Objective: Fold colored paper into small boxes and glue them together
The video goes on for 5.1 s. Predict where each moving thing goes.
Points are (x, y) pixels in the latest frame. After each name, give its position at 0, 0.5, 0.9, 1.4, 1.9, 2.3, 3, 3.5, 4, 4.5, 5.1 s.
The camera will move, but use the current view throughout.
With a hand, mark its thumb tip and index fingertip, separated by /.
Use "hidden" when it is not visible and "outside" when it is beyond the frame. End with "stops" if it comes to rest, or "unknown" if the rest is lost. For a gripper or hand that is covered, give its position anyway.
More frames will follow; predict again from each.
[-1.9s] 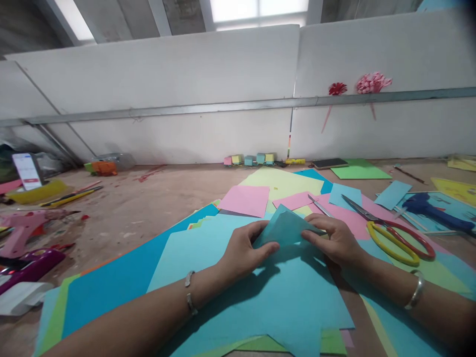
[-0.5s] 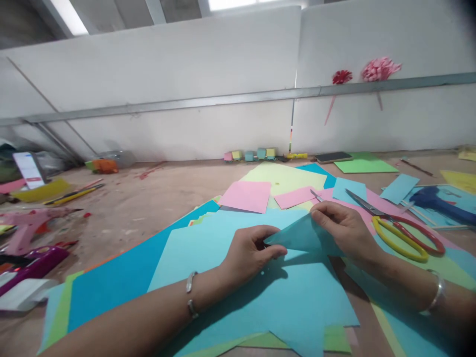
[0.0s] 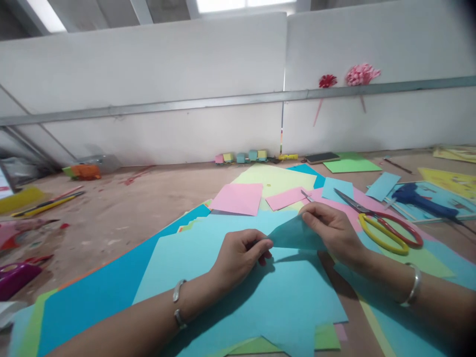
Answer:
light blue folded paper triangle: (295, 235) (296, 234) (292, 232) (292, 236) (292, 239) (295, 235) (277, 235) (272, 223) (272, 221) (259, 214) (273, 216)
left hand: (272, 240)/(270, 255) (273, 237)/(268, 257) (277, 250)/(269, 249) (272, 244)/(258, 254) (274, 248)/(254, 262) (271, 242)/(266, 262) (264, 233)/(257, 249) (268, 234)/(260, 239) (263, 230)/(259, 232) (286, 249)/(278, 260) (243, 202)/(242, 214)
right hand: (303, 213)/(302, 220) (304, 211)/(302, 218) (305, 209)/(304, 217) (306, 212)/(304, 220) (304, 216)/(303, 222) (305, 213)/(302, 217) (294, 239)/(293, 240) (296, 229)/(299, 231) (300, 225)/(302, 230) (284, 256)/(283, 256) (294, 248)/(296, 253)

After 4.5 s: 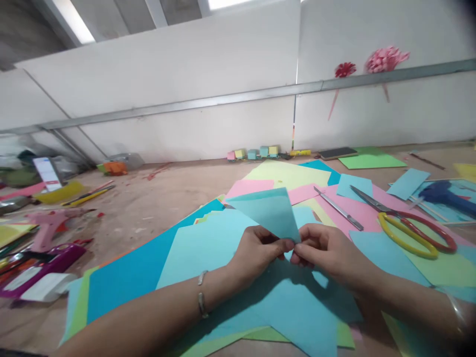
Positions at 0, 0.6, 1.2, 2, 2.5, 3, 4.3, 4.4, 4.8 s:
light blue folded paper triangle: (271, 209) (284, 211) (290, 246) (279, 239) (284, 238) (261, 210) (252, 204) stops
scissors with red and yellow handles: (393, 218) (393, 218) (393, 218) (393, 218) (390, 217) (410, 122) (291, 211) stops
left hand: (297, 245)/(289, 255) (255, 198)/(254, 209) (274, 214)/(276, 222) (274, 227)/(280, 223) (275, 228)/(278, 228) (256, 207)/(250, 208) unknown
right hand: (295, 251)/(294, 251) (306, 244)/(308, 250) (302, 231)/(309, 247) (304, 229)/(300, 234) (391, 210)/(404, 224) (350, 153)/(349, 140) (288, 223)/(299, 226) (288, 223)/(299, 226) (288, 223)/(307, 223)

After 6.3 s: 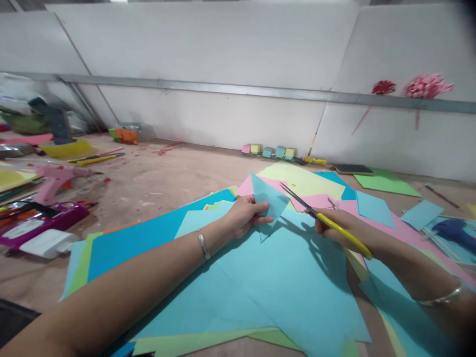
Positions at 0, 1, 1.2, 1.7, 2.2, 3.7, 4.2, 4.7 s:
right hand: (327, 234)/(321, 232) (310, 228)/(327, 231) (311, 229)/(327, 232) (309, 228)/(328, 231) (309, 230)/(325, 233) (309, 229)/(319, 234) (310, 230)/(321, 234) (314, 232)/(307, 228)

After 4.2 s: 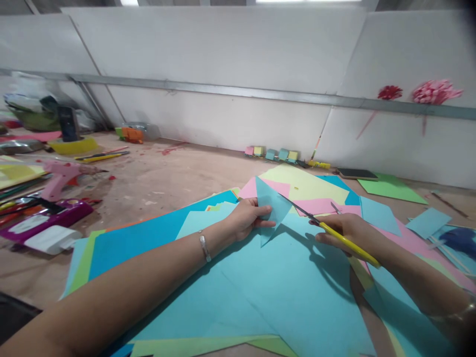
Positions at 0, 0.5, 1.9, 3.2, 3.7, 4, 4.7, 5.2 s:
right hand: (313, 235)/(324, 239) (317, 237)/(310, 233) (313, 231)/(303, 222) (310, 231)/(303, 225) stops

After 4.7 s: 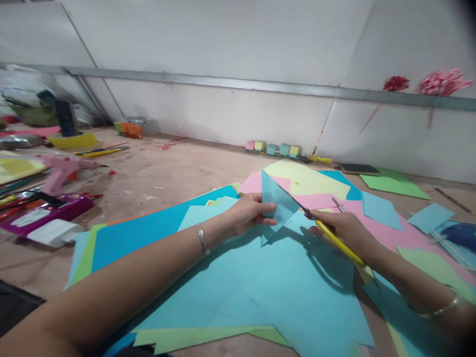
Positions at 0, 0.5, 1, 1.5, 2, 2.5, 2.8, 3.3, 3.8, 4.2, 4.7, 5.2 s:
light blue folded paper triangle: (278, 204) (277, 206) (279, 206) (282, 210) (287, 216) (286, 217) (287, 217) (288, 217) (288, 218) (287, 218) (287, 219) (290, 224)
left hand: (278, 208)/(273, 206) (279, 209)/(276, 206) (280, 210)/(278, 208) (282, 216)/(282, 213) (289, 223)/(290, 220) (288, 223)/(290, 220) (288, 223)/(291, 221) (289, 224)/(292, 220) (289, 224)/(292, 221) (289, 224)/(291, 222) (288, 224)/(291, 222) (289, 230)/(292, 229)
right hand: (309, 227)/(303, 219) (311, 225)/(304, 221) (317, 226)/(306, 217) (312, 226)/(304, 220) (314, 229)/(303, 220) (307, 228)/(306, 225) (306, 227)/(306, 225) (305, 229)/(304, 226) (306, 229)/(308, 232) (308, 229)/(302, 227) (312, 230)/(299, 217) (312, 230)/(301, 221)

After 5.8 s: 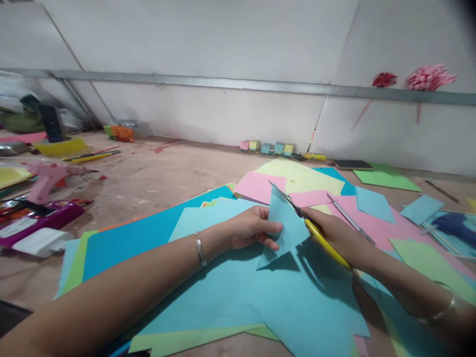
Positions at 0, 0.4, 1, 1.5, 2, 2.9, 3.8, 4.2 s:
light blue folded paper triangle: (286, 227) (287, 228) (288, 230) (289, 231) (290, 230) (284, 220) (298, 208) (297, 209)
scissors with red and yellow handles: (308, 221) (308, 223) (310, 226) (311, 226) (310, 225) (371, 230) (393, 224) (393, 224)
left hand: (286, 231)/(288, 228) (287, 231)/(290, 229) (288, 235)/(289, 234) (289, 235)/(290, 235) (289, 235)/(289, 234) (286, 221)/(292, 220) (299, 244)/(292, 240) (292, 237)/(287, 215)
right hand: (305, 227)/(293, 219) (306, 231)/(295, 224) (312, 237)/(297, 228) (314, 239)/(299, 229) (313, 238)/(299, 227) (342, 204)/(356, 210) (313, 207)/(321, 217) (323, 208)/(311, 192)

